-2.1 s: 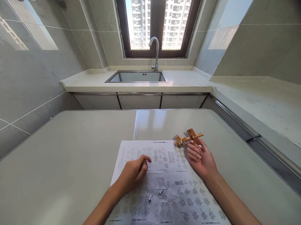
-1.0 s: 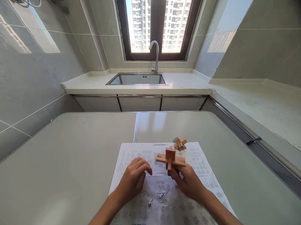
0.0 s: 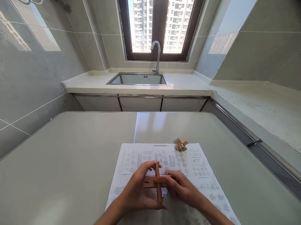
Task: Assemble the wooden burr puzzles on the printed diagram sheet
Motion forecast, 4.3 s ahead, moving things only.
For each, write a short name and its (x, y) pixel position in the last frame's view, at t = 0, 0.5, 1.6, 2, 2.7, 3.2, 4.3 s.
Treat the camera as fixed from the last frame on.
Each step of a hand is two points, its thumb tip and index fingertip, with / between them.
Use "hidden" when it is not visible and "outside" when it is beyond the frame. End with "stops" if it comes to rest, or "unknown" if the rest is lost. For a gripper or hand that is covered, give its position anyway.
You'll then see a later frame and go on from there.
flat brown wooden piece with C-shaped notch: (160, 180) (161, 179) (162, 163) (163, 162) (164, 162) (162, 167) (134, 149)
flat brown wooden piece with C-shaped notch: (152, 182) (151, 179) (154, 163) (155, 161) (155, 160) (160, 154) (164, 161)
flat brown wooden piece with closed slot: (159, 184) (159, 182) (159, 169) (159, 168) (160, 168) (166, 162) (168, 164)
left hand: (166, 212)/(159, 165) (165, 208)/(160, 165) (161, 184)/(159, 170) (162, 182)/(156, 172) (161, 180)/(156, 172) (158, 170)/(158, 173) (128, 151)/(129, 154)
right hand: (164, 175)/(170, 189) (164, 173)/(167, 186) (166, 168)/(168, 182) (167, 167)/(165, 180) (167, 165)/(168, 179) (168, 164)/(173, 178) (174, 158)/(171, 169)

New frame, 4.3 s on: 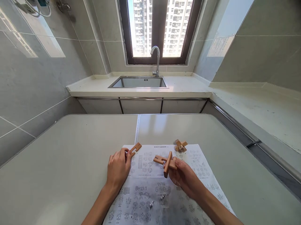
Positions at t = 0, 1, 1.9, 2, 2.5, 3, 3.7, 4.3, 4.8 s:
flat brown wooden piece with C-shaped notch: (164, 161) (161, 178) (161, 176) (160, 175) (152, 161) (155, 166) (122, 145) (123, 147) (123, 151)
flat brown wooden piece with closed slot: (168, 164) (164, 181) (171, 180) (175, 180) (164, 175) (162, 170) (130, 149) stops
left hand: (129, 152)/(130, 155) (157, 173)/(160, 179) (158, 171)/(160, 178) (155, 169)/(156, 177) (150, 159)/(150, 166) (160, 173)/(157, 173) (124, 145)/(123, 146) (126, 148)/(124, 149) (124, 149)/(123, 150)
right hand: (174, 159)/(170, 169) (173, 172)/(161, 169) (174, 173)/(167, 169) (176, 170)/(169, 169) (168, 163)/(169, 169) (166, 166)/(168, 170) (164, 168)/(164, 167) (162, 171)/(162, 171) (163, 169)/(163, 171)

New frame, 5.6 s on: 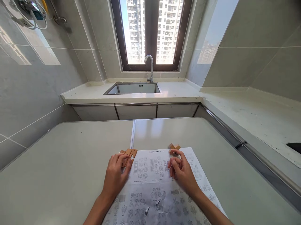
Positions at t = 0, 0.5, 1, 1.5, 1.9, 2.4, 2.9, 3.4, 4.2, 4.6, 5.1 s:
pale notched wooden block: (174, 149) (174, 148) (165, 151) (150, 181) (152, 191) (151, 191) (152, 188) (151, 183) (151, 183) (151, 182) (149, 180)
pale notched wooden block: (174, 149) (174, 148) (166, 151) (148, 175) (153, 185) (152, 184) (153, 181) (151, 175) stops
pale wooden block with narrow neck: (175, 151) (174, 150) (166, 150) (151, 175) (150, 183) (150, 182) (151, 179) (149, 173) stops
left hand: (130, 160)/(130, 159) (142, 174)/(146, 177) (143, 175)/(146, 176) (152, 195)/(152, 170) (154, 210)/(157, 179) (157, 208)/(155, 177) (158, 200)/(154, 173) (156, 192)/(153, 169) (156, 191)/(152, 169) (156, 192)/(152, 169) (155, 187)/(151, 168)
right hand: (171, 158)/(170, 152) (171, 153)/(172, 148) (170, 155)/(167, 158) (157, 176)/(154, 175) (152, 193)/(148, 198) (150, 193)/(150, 195) (156, 188)/(155, 184) (153, 184)/(150, 178) (153, 182)/(150, 176) stops

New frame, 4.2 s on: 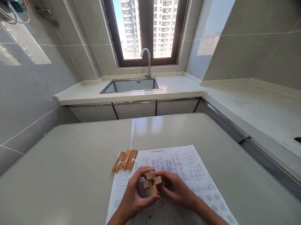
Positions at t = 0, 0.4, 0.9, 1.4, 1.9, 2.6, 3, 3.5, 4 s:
pale notched wooden block: (153, 187) (153, 187) (151, 186) (153, 187) (148, 182) (150, 195) (150, 187) (149, 190) (145, 191)
pale notched wooden block: (153, 182) (153, 183) (154, 184) (155, 186) (157, 187) (157, 187) (157, 187) (153, 187) (149, 189)
pale wooden block with narrow neck: (150, 177) (151, 176) (150, 175) (152, 176) (159, 175) (160, 166) (166, 175) (159, 184) (154, 186)
left hand: (159, 197)/(154, 172) (159, 198)/(154, 173) (157, 193)/(153, 172) (159, 196)/(155, 172) (152, 194)/(150, 171) (154, 212)/(153, 187) (152, 198)/(152, 176) (156, 197)/(155, 176) (157, 196)/(156, 178)
right hand: (155, 186)/(151, 179) (155, 186)/(151, 180) (155, 184)/(153, 181) (156, 183)/(154, 181) (165, 178)/(163, 186) (162, 170)/(164, 176) (170, 178)/(172, 180) (165, 193)/(168, 191) (163, 197)/(160, 194)

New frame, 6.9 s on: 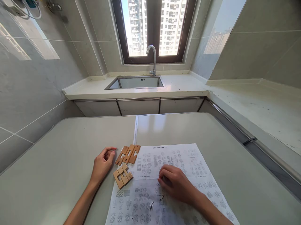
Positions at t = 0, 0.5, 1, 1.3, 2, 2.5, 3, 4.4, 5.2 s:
flat brown wooden piece with C-shaped notch: (135, 154) (135, 154) (135, 154) (135, 154) (136, 153) (154, 156) (172, 167) (173, 172) (173, 172)
flat brown wooden piece with C-shaped notch: (122, 156) (122, 156) (122, 156) (122, 156) (125, 151) (145, 150) (157, 167) (160, 164) (160, 165)
flat brown wooden piece with closed slot: (128, 154) (128, 154) (128, 154) (128, 154) (130, 151) (149, 152) (164, 167) (170, 160) (168, 161)
left hand: (115, 151)/(116, 151) (115, 151)/(116, 151) (115, 151)/(117, 151) (116, 152)/(117, 152) (133, 154)/(126, 148) (151, 154)/(146, 152) (159, 178)/(157, 168) (154, 162)/(152, 176) (155, 162)/(151, 175)
right hand: (161, 179)/(163, 183) (162, 179)/(163, 183) (162, 178)/(162, 183) (161, 178)/(162, 183) (161, 179)/(162, 183) (163, 172)/(163, 177) (168, 177)/(167, 153) (176, 171)/(170, 150) (173, 176)/(168, 155)

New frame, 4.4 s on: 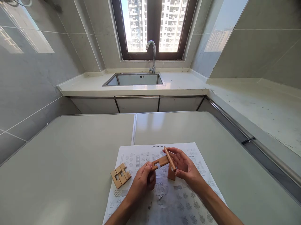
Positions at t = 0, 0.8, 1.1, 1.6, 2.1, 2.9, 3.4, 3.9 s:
flat brown wooden piece with C-shaped notch: (159, 164) (158, 164) (158, 165) (158, 164) (158, 164) (160, 167) (159, 167) (162, 171)
flat brown wooden piece with closed slot: (170, 159) (168, 161) (167, 163) (167, 163) (167, 162) (168, 165) (167, 165) (170, 169)
left hand: (153, 162)/(151, 176) (154, 162)/(149, 175) (153, 162)/(148, 174) (153, 163)/(149, 175) (153, 162)/(148, 174) (155, 165)/(150, 177) (155, 164)/(150, 177) (159, 169)/(153, 182)
right hand: (175, 172)/(169, 150) (172, 177)/(167, 154) (169, 179)/(167, 155) (170, 178)/(166, 154) (169, 179)/(166, 155) (171, 182)/(165, 155) (169, 182)/(165, 154) (175, 188)/(165, 158)

